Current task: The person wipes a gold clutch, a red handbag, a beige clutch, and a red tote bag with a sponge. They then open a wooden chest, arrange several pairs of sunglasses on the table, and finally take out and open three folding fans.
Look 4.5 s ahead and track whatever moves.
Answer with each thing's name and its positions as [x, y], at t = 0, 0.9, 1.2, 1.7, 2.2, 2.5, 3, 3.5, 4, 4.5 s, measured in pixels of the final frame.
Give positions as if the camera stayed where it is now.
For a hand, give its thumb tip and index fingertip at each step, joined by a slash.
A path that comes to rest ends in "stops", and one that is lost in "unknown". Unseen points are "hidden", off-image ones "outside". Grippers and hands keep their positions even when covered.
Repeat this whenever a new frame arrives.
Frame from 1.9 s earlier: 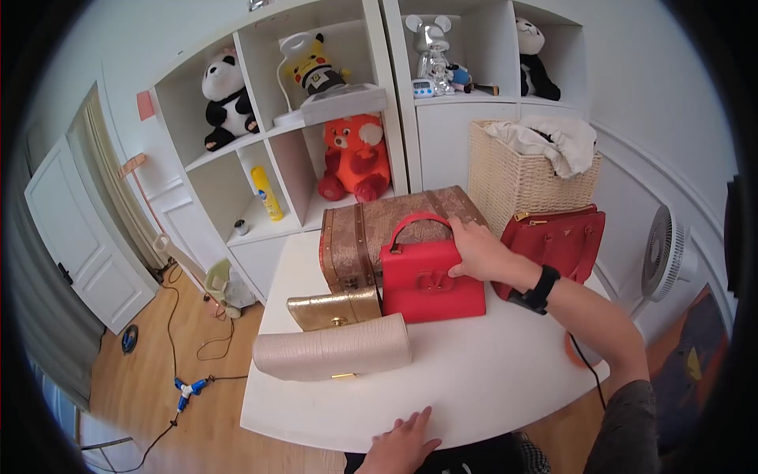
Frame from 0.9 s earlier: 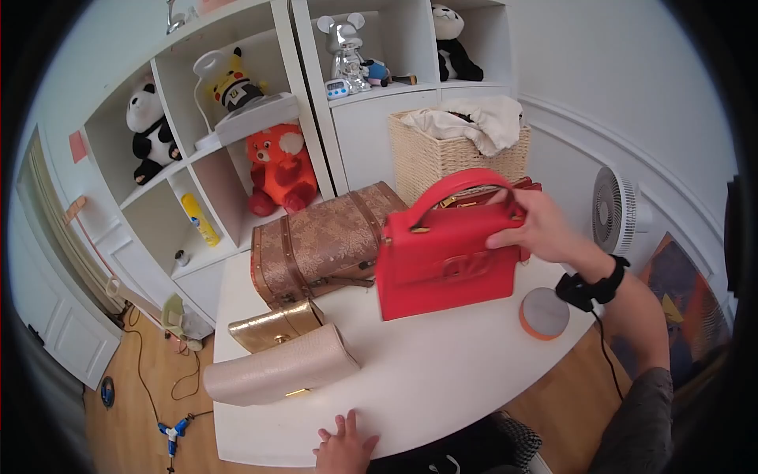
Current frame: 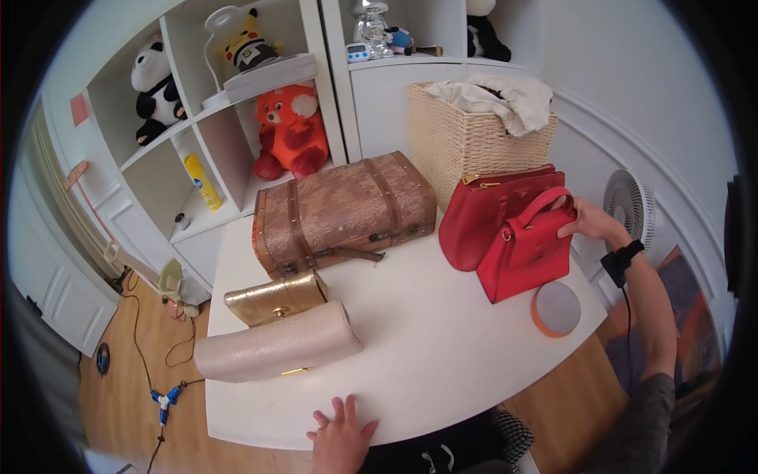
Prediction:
small red top-handle handbag: [527, 252] [526, 256] [498, 302] [470, 357] [476, 349] [476, 349] [482, 340] [517, 298] [532, 285] [531, 283]
beige clutch: [278, 345] [278, 345] [286, 354] [332, 336] [417, 314] [434, 305] [454, 286] [504, 245] [517, 235] [511, 242]
round orange and grey sponge: [554, 309] [554, 309] [554, 309] [553, 309] [552, 309] [558, 298] [561, 330] [562, 307] [570, 293] [576, 315]
left hand: [373, 422]/[348, 395] [233, 390]/[184, 355] [247, 399]/[212, 357] [299, 394]/[263, 353] [384, 367]/[340, 304] [405, 374]/[333, 313] [442, 388]/[380, 303] [481, 312]/[446, 260] [506, 296]/[469, 247] [409, 366]/[401, 343]
right hand: [559, 237]/[554, 215] [560, 240]/[561, 209] [539, 277]/[536, 242] [512, 337]/[501, 290] [556, 341]/[556, 290] [569, 307]/[563, 295] [576, 320]/[569, 311] [573, 301]/[565, 290] [580, 282]/[577, 271] [589, 314]/[590, 297]

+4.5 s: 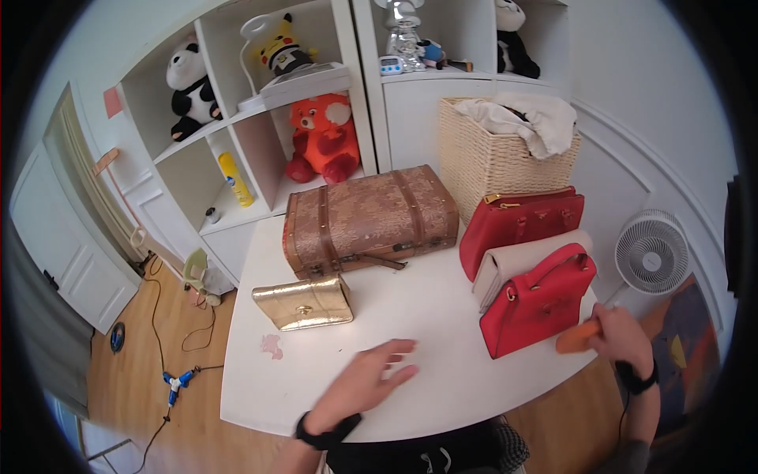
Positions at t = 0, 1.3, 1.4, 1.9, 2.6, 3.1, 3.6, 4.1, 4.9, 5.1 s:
round orange and grey sponge: [578, 338] [592, 304] [598, 300] stops
gold clutch: [303, 303] [320, 319] [325, 325] [444, 373] [545, 371] [560, 352] stops
left hand: [417, 370]/[412, 348] [292, 334]/[281, 321] [298, 339]/[287, 328] [425, 386]/[407, 368] [527, 381]/[517, 362] [551, 373]/[528, 330] [497, 373]/[470, 292] [520, 354]/[478, 297] [339, 360]/[321, 320] [331, 355]/[311, 310]
right hand: [593, 337]/[596, 321] [581, 327]/[583, 301] [581, 330]/[585, 300] [586, 346]/[599, 307] [588, 333]/[606, 298] [584, 359]/[602, 314] [578, 359]/[615, 321] [556, 353]/[590, 307] [377, 317]/[381, 299] [384, 286]/[394, 268]

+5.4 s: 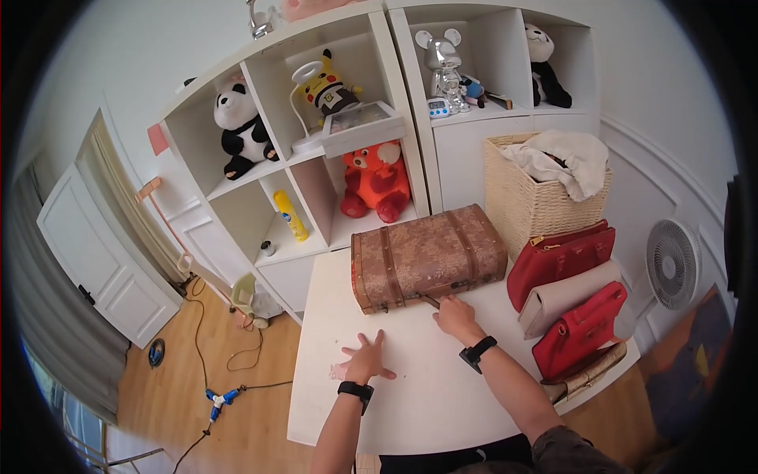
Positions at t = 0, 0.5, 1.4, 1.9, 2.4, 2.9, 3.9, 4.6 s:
right hand: [436, 315]/[443, 303] [416, 311]/[425, 313] [410, 311]/[419, 313] [421, 325]/[427, 323] [478, 281]/[489, 282] [487, 279]/[494, 285] [474, 296]/[478, 295] [410, 316]/[410, 319]

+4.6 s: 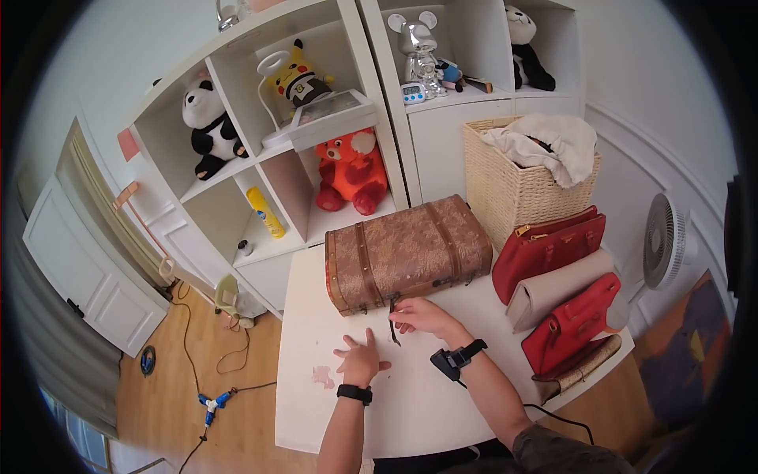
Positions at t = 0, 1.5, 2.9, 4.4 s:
brown wooden chest: [406, 255] [400, 249] [390, 238] [396, 235]
red cat-eye sunglasses: hidden [383, 286] [383, 286] [392, 331]
left hand: [388, 368]/[368, 331] [391, 366]/[375, 329] [391, 365]/[373, 329] [391, 365]/[385, 340]
right hand: [390, 315]/[391, 317] [357, 251]/[377, 245] [375, 195]/[368, 158] [390, 348]/[393, 343]

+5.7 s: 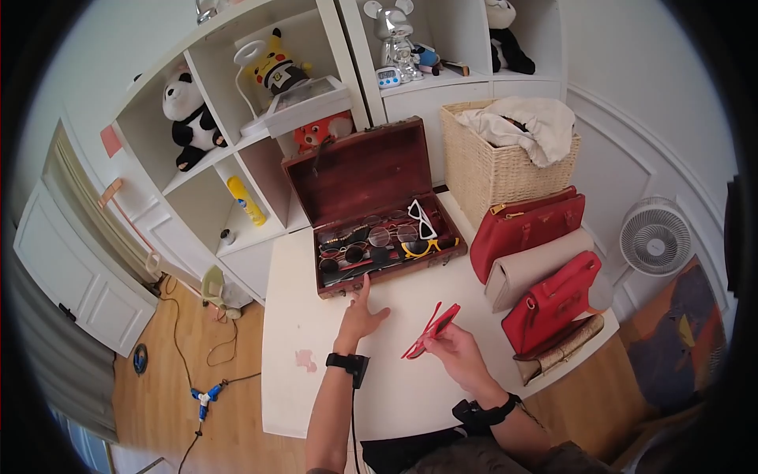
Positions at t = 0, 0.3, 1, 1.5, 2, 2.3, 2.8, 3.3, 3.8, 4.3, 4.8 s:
red cat-eye sunglasses: [432, 331] [443, 338] [424, 380] [402, 368] [411, 370] [413, 374] [413, 373] [402, 378] [410, 376] [402, 371] [341, 380]
left hand: [390, 310]/[364, 274] [416, 351]/[415, 341] [389, 380]/[384, 376] [362, 378]/[358, 378] [377, 378]/[371, 374] [372, 374]/[367, 371] [367, 375]/[363, 374] [352, 379]/[347, 379] [370, 376]/[367, 369] [378, 390]/[371, 359] [351, 367]/[356, 354]
right hand: [426, 340]/[425, 336] [436, 349]/[433, 341] [456, 366]/[451, 360] [446, 360]/[447, 342] [443, 357]/[441, 346] [446, 354]/[445, 345] [456, 354]/[455, 348] [441, 366]/[432, 351] [437, 351]/[433, 360] [414, 360]/[418, 358] [378, 391]/[384, 361]

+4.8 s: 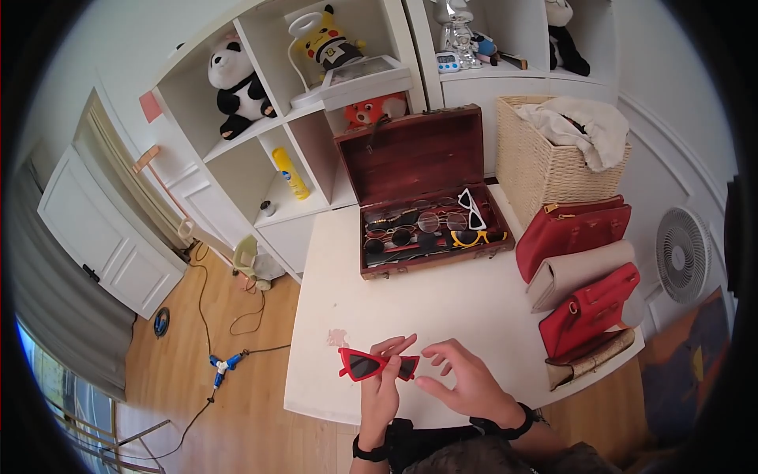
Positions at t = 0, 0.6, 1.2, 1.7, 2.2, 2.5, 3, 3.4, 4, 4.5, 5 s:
red cat-eye sunglasses: [379, 365] [378, 333] [382, 300] [389, 292] stops
yellow sunglasses: [478, 237] [478, 237] [478, 237] [478, 237] [478, 237] [473, 235] [465, 232] [430, 242] [401, 284] [444, 253] [432, 235]
left hand: [395, 353]/[400, 340] [391, 330]/[402, 327] [401, 338]/[393, 305] [402, 333]/[396, 303] [403, 334]/[398, 304] [403, 335]/[399, 304] [402, 334]/[397, 304] [403, 333]/[396, 304] [382, 293]/[386, 286] [410, 265]/[413, 250] [373, 246]/[374, 243]
right hand: [420, 381]/[429, 350] [402, 355]/[406, 339] [406, 301]/[401, 291] [415, 299]/[408, 282] [414, 293]/[411, 280] [451, 230]/[453, 226] [468, 226]/[470, 226] [442, 249]/[446, 238] [409, 288]/[404, 279] [463, 256]/[456, 243] [469, 243]/[478, 243]

